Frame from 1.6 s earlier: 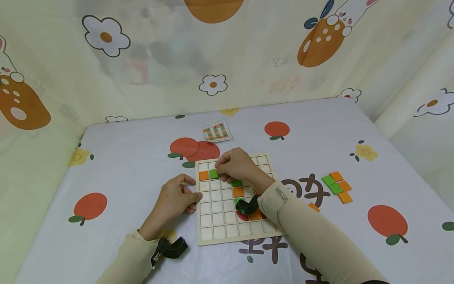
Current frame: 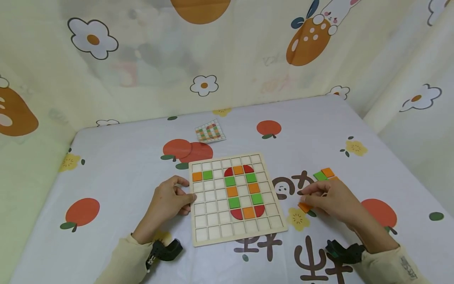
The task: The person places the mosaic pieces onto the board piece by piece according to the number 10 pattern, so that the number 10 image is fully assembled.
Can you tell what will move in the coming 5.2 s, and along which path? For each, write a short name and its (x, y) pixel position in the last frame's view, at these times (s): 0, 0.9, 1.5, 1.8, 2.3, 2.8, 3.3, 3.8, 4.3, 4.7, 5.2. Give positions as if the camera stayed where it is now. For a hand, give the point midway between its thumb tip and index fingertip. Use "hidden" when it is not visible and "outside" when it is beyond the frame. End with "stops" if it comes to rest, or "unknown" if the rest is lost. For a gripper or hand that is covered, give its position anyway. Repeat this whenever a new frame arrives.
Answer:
orange square tile: (304, 207) (289, 198) (249, 183) (232, 180) (219, 180) (212, 181) (208, 183) stops
right hand: (305, 196) (293, 192) (256, 177) (241, 175) (228, 174) (221, 175) (217, 177) (217, 178) (217, 178) (222, 172) (303, 162)

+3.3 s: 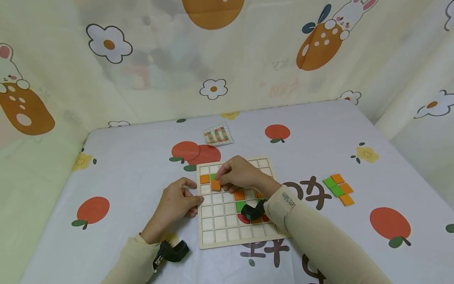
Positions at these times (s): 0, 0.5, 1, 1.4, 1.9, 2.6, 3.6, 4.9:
green square tile: (330, 183) (330, 183) (330, 183) (330, 183) (330, 183) (329, 183) (323, 182) (233, 191)
right hand: (225, 180) (225, 181) (225, 181) (230, 175) (312, 167) (334, 182) (327, 181) (242, 187)

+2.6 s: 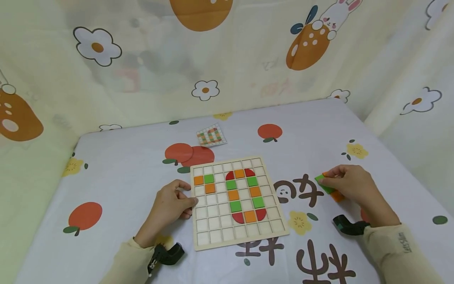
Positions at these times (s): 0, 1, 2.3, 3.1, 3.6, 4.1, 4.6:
green square tile: (320, 180) (314, 179) (226, 191) (213, 196) stops
right hand: (326, 179) (318, 178) (236, 186) (222, 190) (221, 192) (221, 192) (242, 183)

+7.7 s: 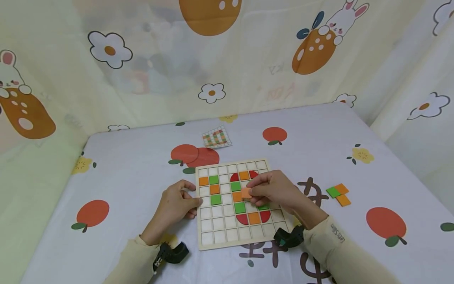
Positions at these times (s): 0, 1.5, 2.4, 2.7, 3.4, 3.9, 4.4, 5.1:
orange square tile: (247, 192) (218, 208) stops
green square tile: (333, 192) (333, 192) (333, 192) (333, 192) (330, 191) (330, 191) (323, 196) (320, 198)
right hand: (255, 187) (228, 202) (233, 198) (265, 185) (333, 191) (334, 191) (324, 195) (322, 198)

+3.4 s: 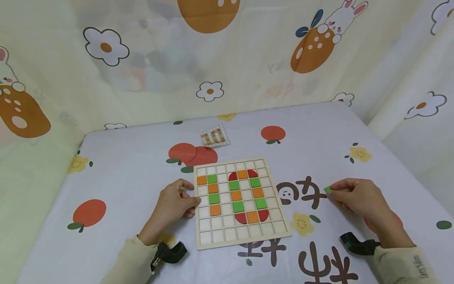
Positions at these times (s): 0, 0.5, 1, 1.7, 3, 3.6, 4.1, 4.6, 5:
green square tile: (328, 190) (329, 190) (321, 195) (319, 197) (245, 206) (222, 216) (218, 220) stops
right hand: (331, 190) (332, 189) (323, 194) (320, 197) (253, 201) (230, 210) (226, 213) (228, 212) (278, 189)

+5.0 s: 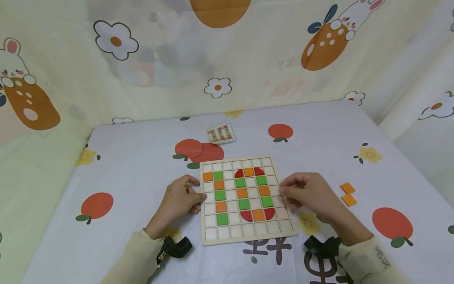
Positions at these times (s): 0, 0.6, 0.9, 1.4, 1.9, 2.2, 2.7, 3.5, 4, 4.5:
orange square tile: (348, 188) (346, 187) (345, 186) (339, 184) (295, 188) (271, 198) (243, 209) (234, 215) stops
right hand: (285, 188) (349, 186) (349, 188) (342, 178) (301, 182) (278, 191) (250, 203) (243, 209) (246, 208) (327, 188)

